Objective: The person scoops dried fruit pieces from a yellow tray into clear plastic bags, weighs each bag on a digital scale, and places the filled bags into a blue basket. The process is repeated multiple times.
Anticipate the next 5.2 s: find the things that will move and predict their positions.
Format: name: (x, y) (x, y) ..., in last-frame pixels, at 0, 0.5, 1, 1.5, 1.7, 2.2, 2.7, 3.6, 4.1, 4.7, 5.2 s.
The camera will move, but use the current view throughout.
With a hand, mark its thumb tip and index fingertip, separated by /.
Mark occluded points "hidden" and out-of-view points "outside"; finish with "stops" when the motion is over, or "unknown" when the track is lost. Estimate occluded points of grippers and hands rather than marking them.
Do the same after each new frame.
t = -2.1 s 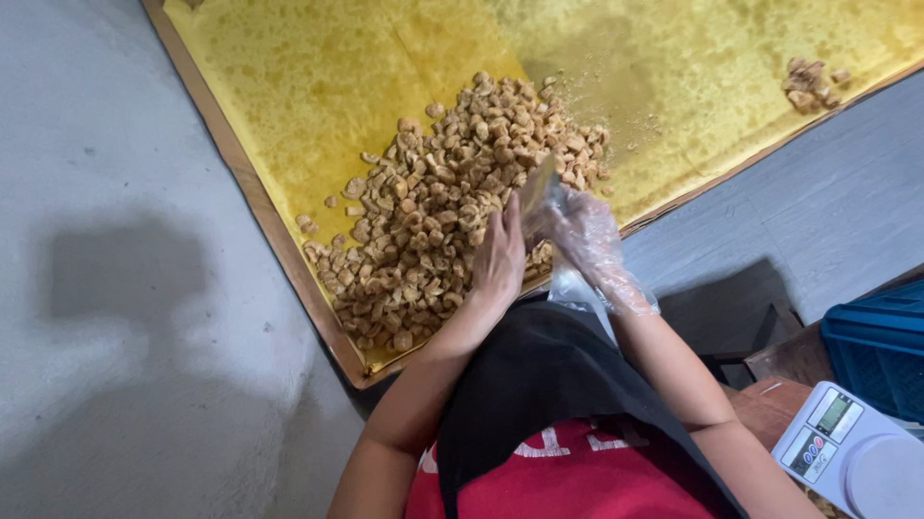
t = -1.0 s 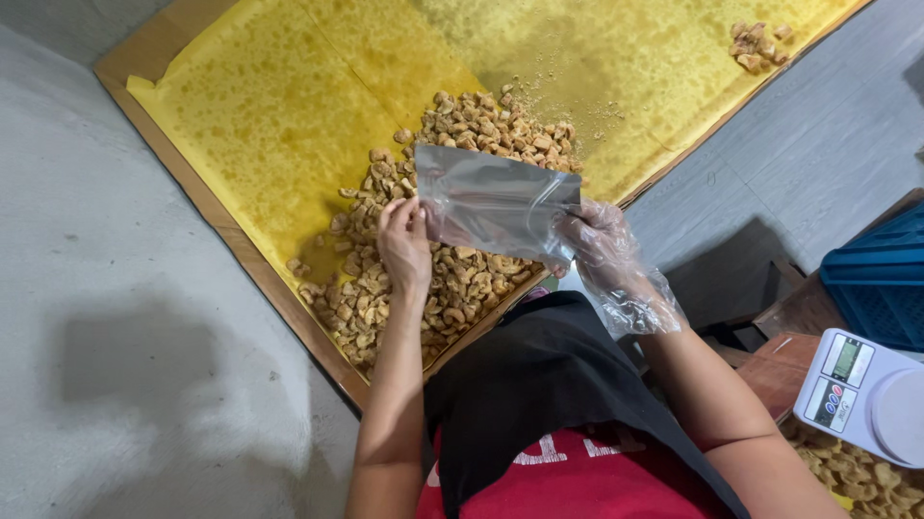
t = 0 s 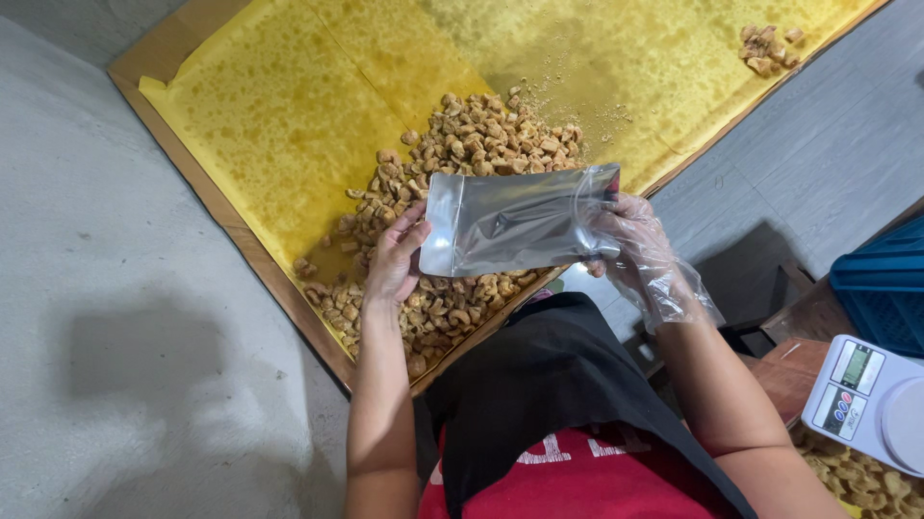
clear and silver plastic pouch: (517, 221) (525, 215) (532, 214) (534, 214) (534, 217) (530, 213) (529, 220) (519, 230) (512, 192) (418, 154) (422, 162)
left hand: (427, 230)/(431, 203) (434, 227)/(437, 221) (416, 225)/(426, 221) (429, 228)/(441, 227) (436, 227)/(443, 213) (405, 218)/(411, 185) (450, 229)/(428, 189) (430, 227)/(438, 234) (489, 220)/(492, 215) (391, 172)/(394, 126) (403, 187)/(398, 152)
right hand: (592, 217)/(585, 213) (589, 221)/(582, 224) (616, 227)/(605, 215) (611, 223)/(603, 219) (606, 227)/(597, 212) (605, 229)/(606, 225) (600, 229)/(589, 231) (596, 231)/(585, 241) (528, 197)/(519, 181) (579, 172)/(588, 174) (522, 140)/(507, 165)

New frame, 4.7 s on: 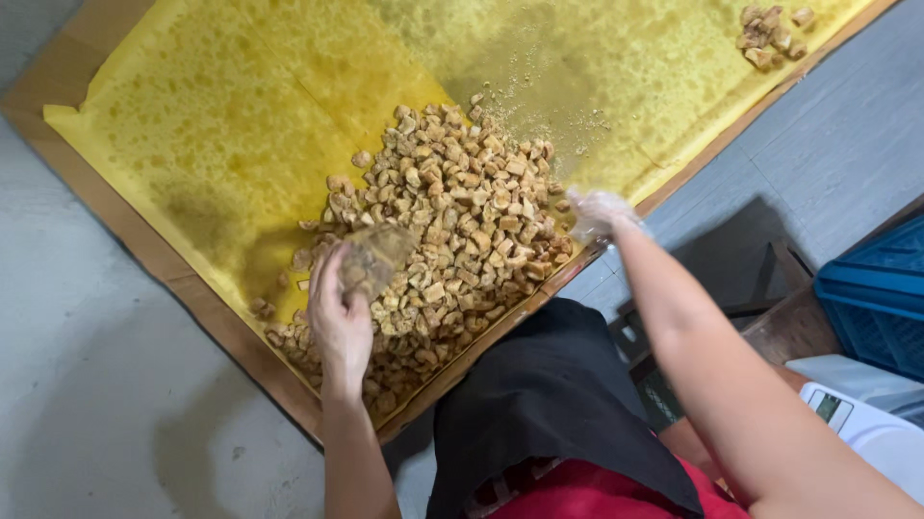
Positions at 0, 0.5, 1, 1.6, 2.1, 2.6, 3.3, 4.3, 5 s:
clear and silver plastic pouch: (375, 259) (382, 265) (433, 249) (463, 220) (444, 226) (377, 275) (390, 273) (468, 186) (447, 207)
handful of dried fruit pieces: hidden (490, 209) (480, 176) (461, 216) hidden hidden hidden hidden hidden
handful of dried fruit pieces: hidden hidden hidden hidden hidden hidden (512, 193) (491, 153) hidden
left hand: (345, 283)/(341, 234) (361, 303)/(351, 257) (441, 277)/(414, 235) (490, 237)/(431, 197) (442, 247)/(420, 208) (378, 304)/(352, 262) (377, 305)/(358, 264) (489, 210)/(443, 163) (452, 209)/(434, 173)
right hand: (570, 211)/(581, 207) (504, 170)/(488, 188) (512, 126)/(464, 136) (505, 166)/(487, 150) (470, 113)/(459, 105) (431, 198)/(408, 148) (523, 166)/(521, 190) (513, 107)/(489, 116) (468, 139)/(471, 130)

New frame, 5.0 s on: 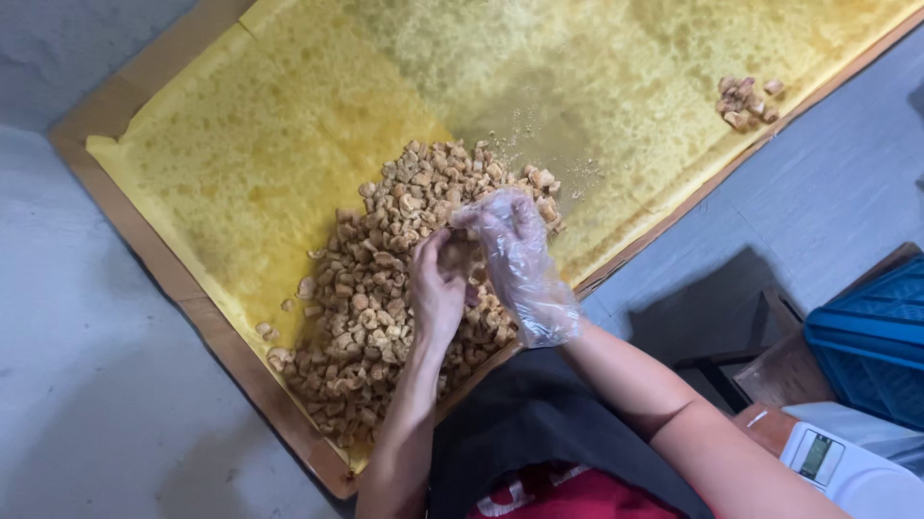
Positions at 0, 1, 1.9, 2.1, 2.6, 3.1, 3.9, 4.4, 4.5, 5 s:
clear and silver plastic pouch: (459, 257) (425, 271) (474, 233) (476, 220) (479, 220) (462, 222) (786, 343) outside outside outside
handful of dried fruit pieces: hidden (506, 234) (532, 184) (487, 183) hidden hidden hidden hidden hidden hidden
left hand: (464, 259)/(449, 224) (413, 291)/(405, 247) (471, 248)/(459, 200) (484, 242)/(460, 197) (458, 235)/(460, 197) (444, 240)/(446, 197) (787, 345)/(842, 337) outside outside outside
right hand: (484, 202)/(487, 194) (505, 241)/(510, 207) (553, 164)/(529, 156) (507, 171)/(498, 166) (513, 164)/(523, 137) (575, 150)/(583, 136) (828, 406)/(833, 411) outside outside outside

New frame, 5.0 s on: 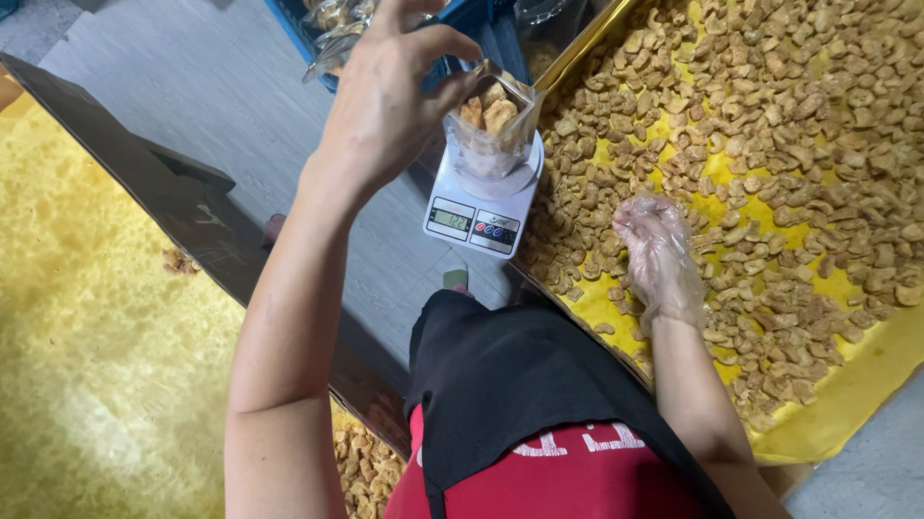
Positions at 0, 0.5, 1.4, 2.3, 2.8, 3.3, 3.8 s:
clear and silver plastic pouch: (491, 127) (495, 136) (520, 67) (515, 115) (508, 130) (487, 189) (505, 250)
left hand: (473, 78)/(469, 55) (488, 106)/(491, 85) (493, 6)/(469, 23) (489, 67)/(537, 37) (516, 96)/(547, 74) (475, 142)/(453, 138) (506, 180)/(489, 161)
right hand: (637, 216)/(643, 200) (646, 223)/(654, 212) (573, 150)/(542, 126) (560, 179)/(536, 146) (538, 191)/(526, 168) (581, 206)/(555, 199) (527, 175)/(522, 171)

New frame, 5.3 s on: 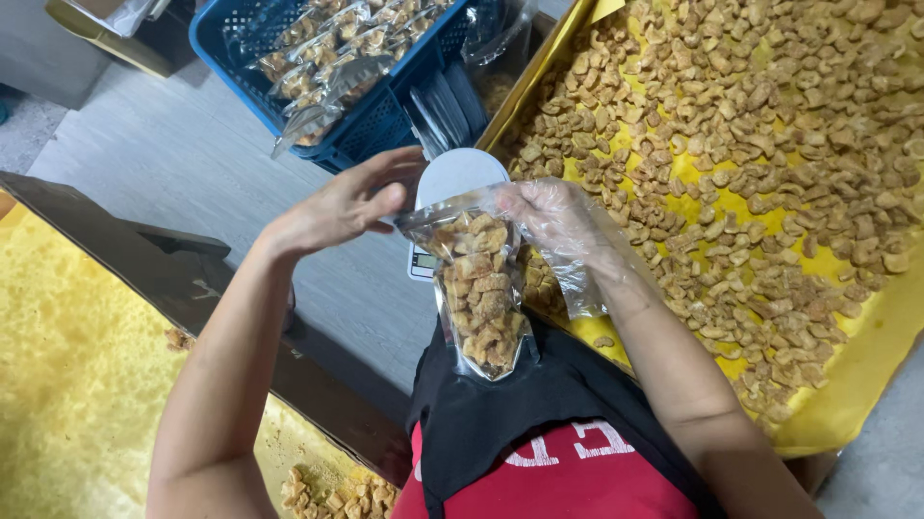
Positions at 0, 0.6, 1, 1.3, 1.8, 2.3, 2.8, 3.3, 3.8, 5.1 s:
clear and silver plastic pouch: (478, 285) (391, 32) (406, 85) (398, 91) (398, 91) hidden hidden hidden hidden hidden
clear and silver plastic pouch: hidden hidden hidden hidden (432, 182) (387, 202) (340, 405) outside outside outside
left hand: (411, 202)/(415, 162) (352, 35)/outside (401, 101)/(394, 58) (426, 169)/(419, 171) (430, 181)/(425, 183) (369, 239)/(337, 220) (364, 441)/(343, 419) outside outside outside
right hand: (497, 203)/(481, 203) (558, 166)/(546, 161) (561, 167)/(555, 169) (552, 173)/(550, 174) (553, 174)/(552, 178) (546, 182)/(538, 175) (417, 352)/(402, 336) outside outside outside

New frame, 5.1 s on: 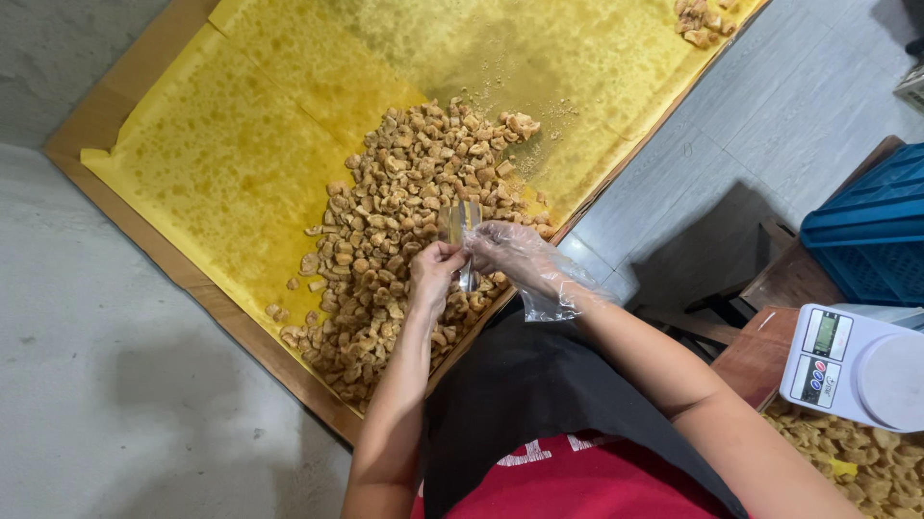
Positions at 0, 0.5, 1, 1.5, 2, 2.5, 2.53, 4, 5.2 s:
clear and silver plastic pouch: (462, 238) (468, 240) (494, 207) (493, 216) (479, 217) (480, 225) (480, 226) (448, 240) (458, 255)
left hand: (461, 255)/(463, 249) (484, 260)/(484, 261) (479, 247)/(485, 234) (481, 236)/(477, 226) (470, 257)/(478, 243) (470, 255)/(461, 223) (467, 255)/(456, 222) (383, 256)/(377, 253) (404, 260)/(399, 257)
right hand: (470, 241)/(466, 242) (492, 241)/(488, 251) (483, 237)/(488, 244) (486, 232)/(484, 240) (476, 241)/(479, 251) (477, 220)/(482, 223) (476, 221)/(482, 226) (498, 241)/(490, 236) (509, 255)/(501, 244)

